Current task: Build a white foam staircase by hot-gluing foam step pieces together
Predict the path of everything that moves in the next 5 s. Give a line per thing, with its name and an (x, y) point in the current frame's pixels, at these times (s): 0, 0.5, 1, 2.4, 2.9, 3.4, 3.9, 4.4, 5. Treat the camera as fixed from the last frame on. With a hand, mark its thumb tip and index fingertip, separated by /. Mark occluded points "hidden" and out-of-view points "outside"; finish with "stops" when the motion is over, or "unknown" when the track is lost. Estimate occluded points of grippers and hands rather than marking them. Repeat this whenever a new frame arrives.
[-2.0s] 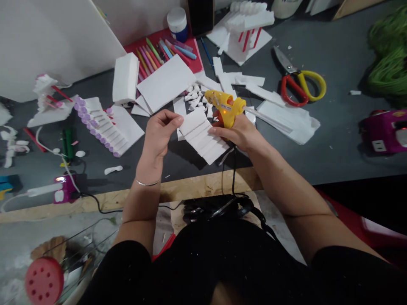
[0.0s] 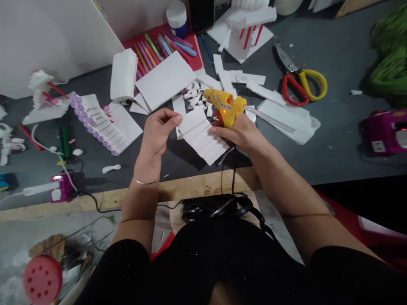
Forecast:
left hand: (183, 118)/(175, 121) (183, 116)/(174, 120) (183, 117)/(174, 120) (181, 119)/(174, 120) (181, 119)/(174, 120) (183, 119)/(174, 120) (183, 119)/(174, 121) (183, 118)/(174, 121) (181, 109)/(186, 121)

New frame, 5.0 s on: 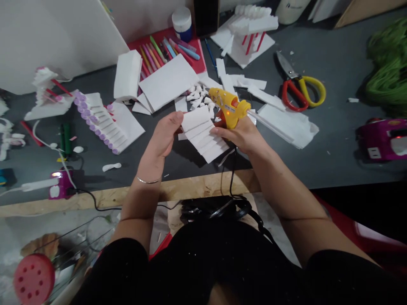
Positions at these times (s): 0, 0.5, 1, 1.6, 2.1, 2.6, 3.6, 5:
yellow hot glue gun: (230, 107) (230, 107) (230, 106) (230, 105) (228, 106) (229, 107) (229, 107) (241, 100)
left hand: (184, 110)/(188, 122) (197, 123)/(198, 123) (200, 126)/(199, 121) (196, 121)/(195, 120) (197, 120)/(194, 119) (197, 120)/(193, 120) (196, 122)/(194, 124) (186, 126)/(184, 128)

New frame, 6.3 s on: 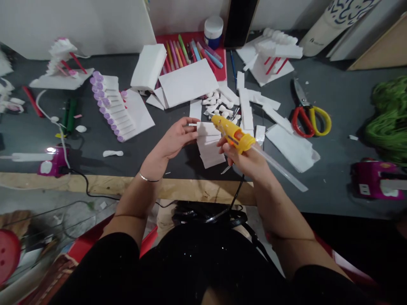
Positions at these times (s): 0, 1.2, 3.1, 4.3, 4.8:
yellow hot glue gun: hidden (260, 116) hidden (216, 144) (217, 144)
plain white foam staircase: (209, 144) (207, 142) (204, 133) (208, 133) (209, 133)
white foam step piece: (207, 128) (205, 122) (204, 116) (209, 118) (208, 118)
left hand: (201, 136)/(198, 124) (197, 131)/(194, 118) (199, 127)/(194, 115) (204, 129)/(198, 115) (204, 128)/(197, 114)

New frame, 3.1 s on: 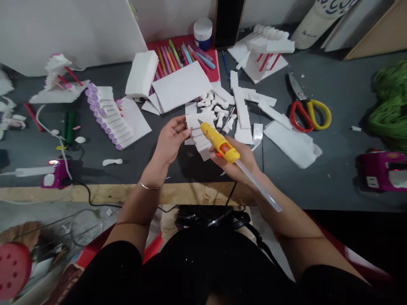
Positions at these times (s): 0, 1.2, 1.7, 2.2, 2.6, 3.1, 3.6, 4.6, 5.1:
yellow hot glue gun: hidden (213, 147) (214, 146) (216, 145) (215, 146) (215, 146) (217, 145) (223, 140) (226, 137)
left hand: (195, 131)/(190, 119) (200, 133)/(193, 119) (200, 132)/(193, 118) (199, 131)/(192, 117) (199, 133)/(192, 118) (197, 134)/(193, 117) (196, 133)/(191, 116) (190, 128)/(183, 112) (187, 126)/(181, 111)

